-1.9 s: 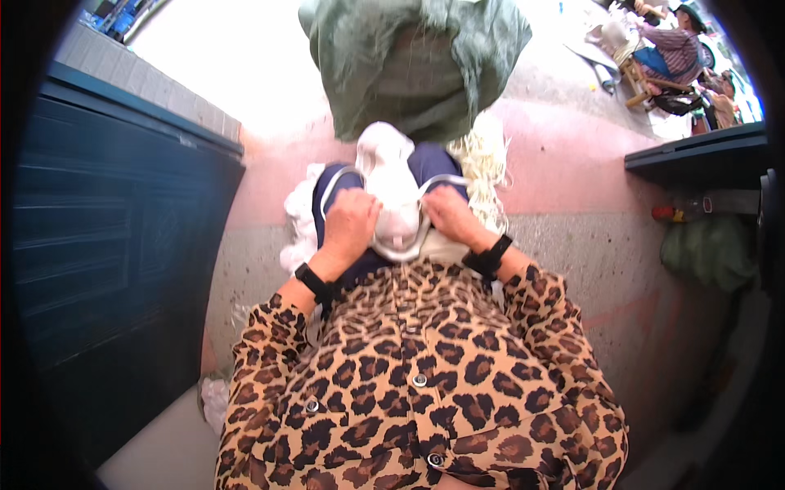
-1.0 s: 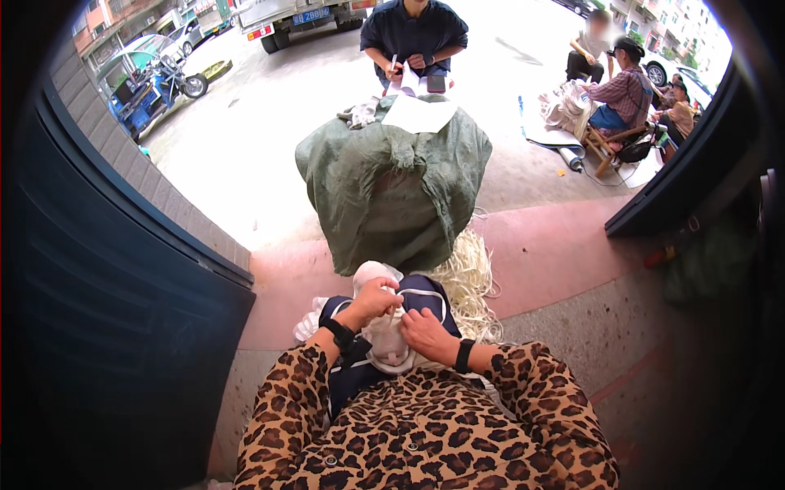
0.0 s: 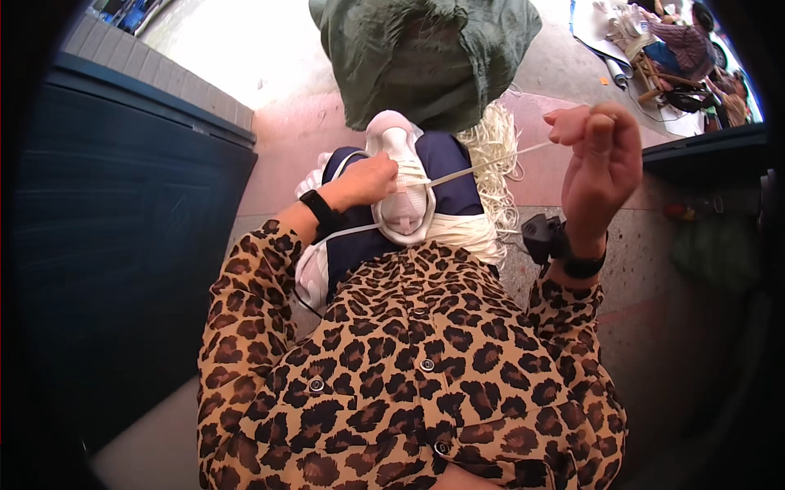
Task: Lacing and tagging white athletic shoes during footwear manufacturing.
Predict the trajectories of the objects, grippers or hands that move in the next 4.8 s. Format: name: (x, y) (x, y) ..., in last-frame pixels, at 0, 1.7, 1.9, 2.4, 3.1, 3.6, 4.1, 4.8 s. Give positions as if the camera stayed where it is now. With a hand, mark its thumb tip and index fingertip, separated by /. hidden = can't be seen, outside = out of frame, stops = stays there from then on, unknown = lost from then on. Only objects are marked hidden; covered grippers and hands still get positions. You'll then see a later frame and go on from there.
white shoelace: (435, 179) (413, 163) (418, 162) (399, 189) (396, 189) (396, 182) (400, 192) (400, 191)
left hand: (393, 184)/(389, 177) (400, 212)/(408, 196) (404, 206)/(410, 207) (346, 191)/(352, 194) (362, 209)/(363, 213) (362, 197)/(361, 200) (381, 210)/(369, 214) (383, 220)/(381, 216)
right hand: (609, 125)/(595, 112) (457, 158)/(431, 155) (466, 115)/(447, 119) (449, 206)/(446, 203) (443, 199)/(440, 196) (438, 191)/(434, 190) (433, 203)/(444, 206) (430, 212)/(430, 209)

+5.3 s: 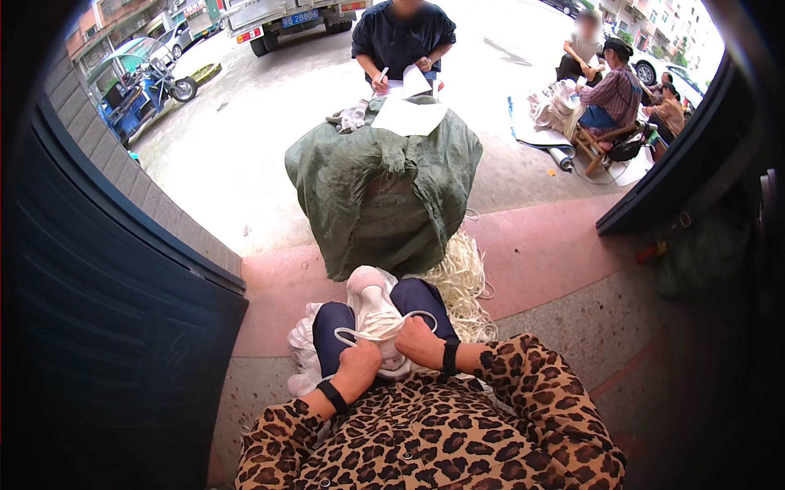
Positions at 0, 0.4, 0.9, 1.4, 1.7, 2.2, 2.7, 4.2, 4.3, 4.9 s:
white and pink laced shoe upper: (378, 318) (378, 320) (380, 320) (381, 311) (377, 318) (376, 323) (376, 323) (376, 323) (376, 323) (327, 311)
white shoelace: (381, 330) (382, 329) (383, 325) (381, 321) (383, 326) (383, 330) (366, 335) (321, 368) stops
strung bundle of white and pink shoe uppers: (303, 350) (303, 350) (303, 350) (303, 350) (303, 350) (303, 350) (302, 358) (302, 360) (302, 360) (272, 259)
left hand: (369, 357)/(367, 354) (367, 357)/(365, 356) (372, 352)/(375, 347) (377, 326)/(375, 324) (382, 328)/(381, 327) (298, 374)/(299, 377) (320, 379)/(324, 383) (292, 356)/(292, 359) (284, 350)/(285, 353) (197, 232)/(188, 240)
right hand: (407, 346)/(411, 344) (409, 346)/(413, 345) (412, 341)/(407, 337) (387, 327)/(381, 322) (388, 329)/(386, 324) (427, 309)/(426, 302) (377, 328)/(378, 314) (418, 284)/(413, 275) (424, 279)/(420, 271) (356, 328)/(354, 310)

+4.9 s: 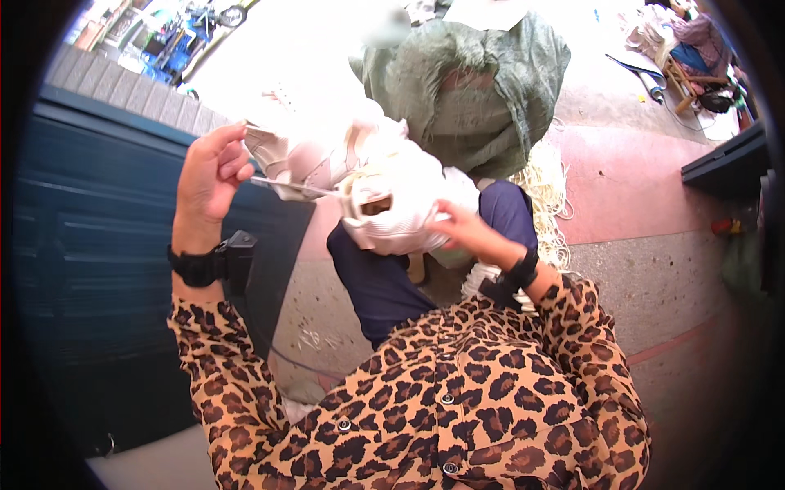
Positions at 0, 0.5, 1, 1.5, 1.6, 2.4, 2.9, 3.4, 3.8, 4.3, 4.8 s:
white and pink laced shoe upper: (395, 206) (383, 244) (389, 276) (387, 264) (388, 262) hidden hidden hidden hidden hidden hidden
strung bundle of white and pink shoe uppers: (329, 145) (355, 129) (386, 150) (385, 122) (388, 114) (403, 133) (364, 154) (374, 159) (337, 152) (332, 164) (333, 171)
white and pink shoe upper: hidden hidden hidden (515, 135) (519, 118) (499, 84) (499, 140) (563, 191) (521, 178) (489, 173) (476, 176)
left hand: (237, 125)/(228, 135) (126, 123)/(121, 171) (126, 169)/(122, 213) (162, 123)/(160, 149) (172, 115)/(171, 132) (316, 157)/(313, 155) (360, 173)/(336, 163) (365, 195)/(356, 188) (313, 178)/(313, 186) (365, 223)/(362, 212) (396, 193)/(390, 179)
right hand: (427, 228)/(427, 208) (495, 150)/(494, 137) (496, 167)/(491, 169) (540, 108)/(513, 107) (546, 87)/(517, 85) (517, 49)/(504, 53) (587, 118)/(562, 107) (663, 200)/(636, 169) (620, 160)/(594, 141) (582, 152)/(557, 141) (565, 166)/(538, 152)

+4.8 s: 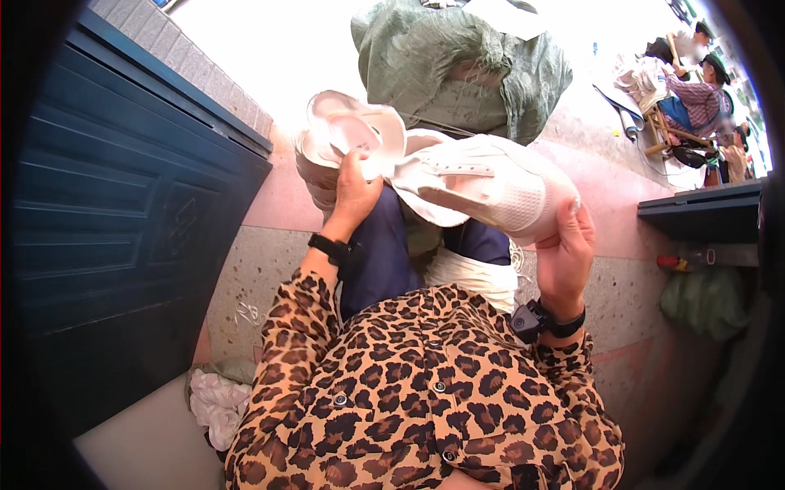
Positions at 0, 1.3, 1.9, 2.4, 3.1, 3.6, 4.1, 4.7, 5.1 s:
strung bundle of white and pink shoe uppers: (350, 149) (299, 190) (310, 224) stops
white and pink shoe upper: (488, 186) (434, 171) (445, 196) (431, 199) (427, 195) (424, 190) (416, 185) (422, 185) (426, 193)
left hand: (376, 174)/(373, 158) (333, 195)/(323, 215) (397, 245)/(401, 224) (407, 257)/(412, 251) (398, 252)/(392, 234) (407, 212)/(397, 208) (421, 215)/(422, 218) (428, 213)/(430, 218) (410, 225)/(400, 224)
right hand: (577, 202)/(553, 180) (471, 156)/(464, 149) (470, 180)/(462, 174) (461, 193)/(446, 187) (459, 210)/(461, 195) (453, 209)/(451, 194) (447, 205)/(443, 190) (447, 206)/(444, 189) (447, 229)/(440, 200)

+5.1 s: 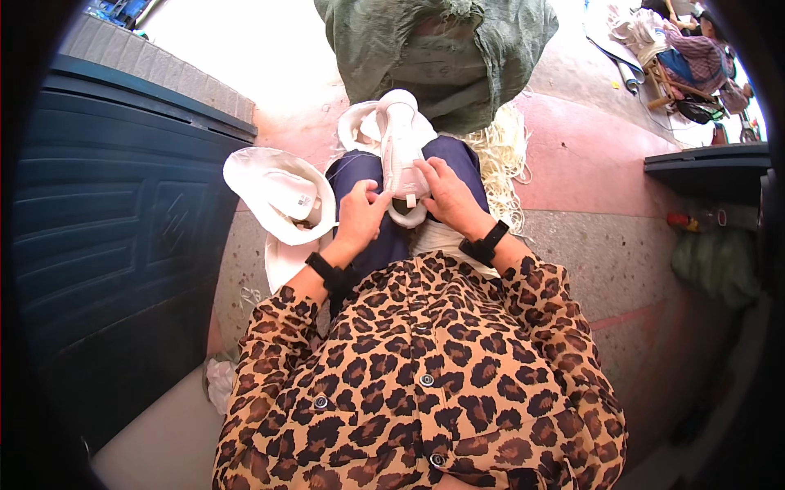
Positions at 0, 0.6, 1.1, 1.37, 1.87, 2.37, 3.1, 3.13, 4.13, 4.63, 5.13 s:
white shoelace: hidden (451, 223) (450, 225) (463, 226) (466, 215) (424, 232) (415, 143) (416, 143) (409, 135) stops
left hand: (390, 193)/(381, 193) (427, 225)/(428, 222) (435, 227)/(434, 222) (455, 237)/(451, 230) (467, 221)/(463, 217) (414, 240)/(413, 243) (405, 146)/(393, 135) (406, 147)/(393, 136) (403, 142)/(392, 145) stops
right hand: (431, 194)/(419, 163) (478, 224)/(474, 218) (474, 227)/(469, 223) (473, 227)/(473, 225) (469, 219)/(463, 206) (449, 213)/(445, 204) (421, 139)/(419, 148) (420, 139)/(418, 147) (413, 138)/(416, 140) (411, 137)/(412, 138) (420, 137)/(422, 141)

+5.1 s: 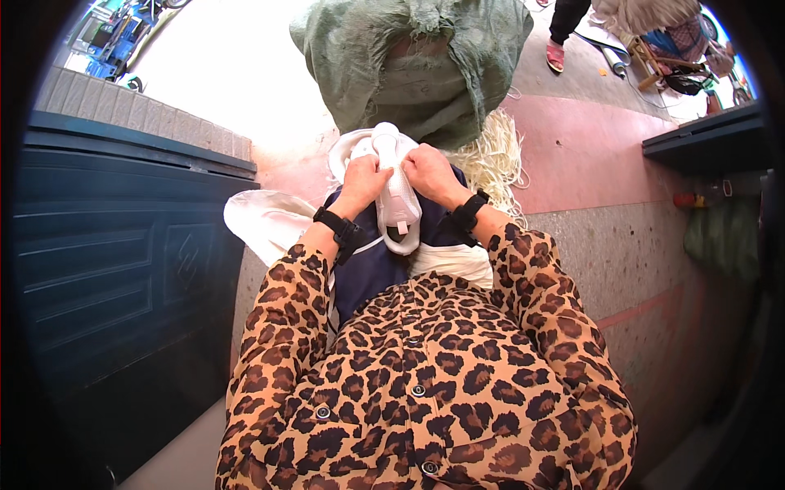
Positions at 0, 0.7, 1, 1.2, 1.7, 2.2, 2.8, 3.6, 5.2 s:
white and pink shoe upper: (395, 190) (394, 190) (394, 189) (394, 190) (394, 189) (391, 188) (389, 186) (379, 188) (389, 188)
white shoelace: (399, 164) (386, 164) (386, 163) (384, 164) (379, 157) (372, 161) (378, 175) (386, 180) (410, 191)
left hand: (391, 171)/(382, 173) (390, 169)/(384, 172) (385, 176)/(377, 166) (385, 176)/(377, 169) (382, 172)/(374, 167) (349, 171)/(350, 171) (77, 313)/(79, 312) (394, 187)/(396, 193) (390, 169)/(395, 167)
right hand: (407, 163)/(410, 165) (397, 165)/(397, 163) (401, 162)/(396, 154) (397, 168)/(391, 157) (394, 169)/(388, 158) (395, 182)/(397, 155) (567, 192)/(559, 185) (396, 187)/(391, 172) (424, 197)/(418, 198)

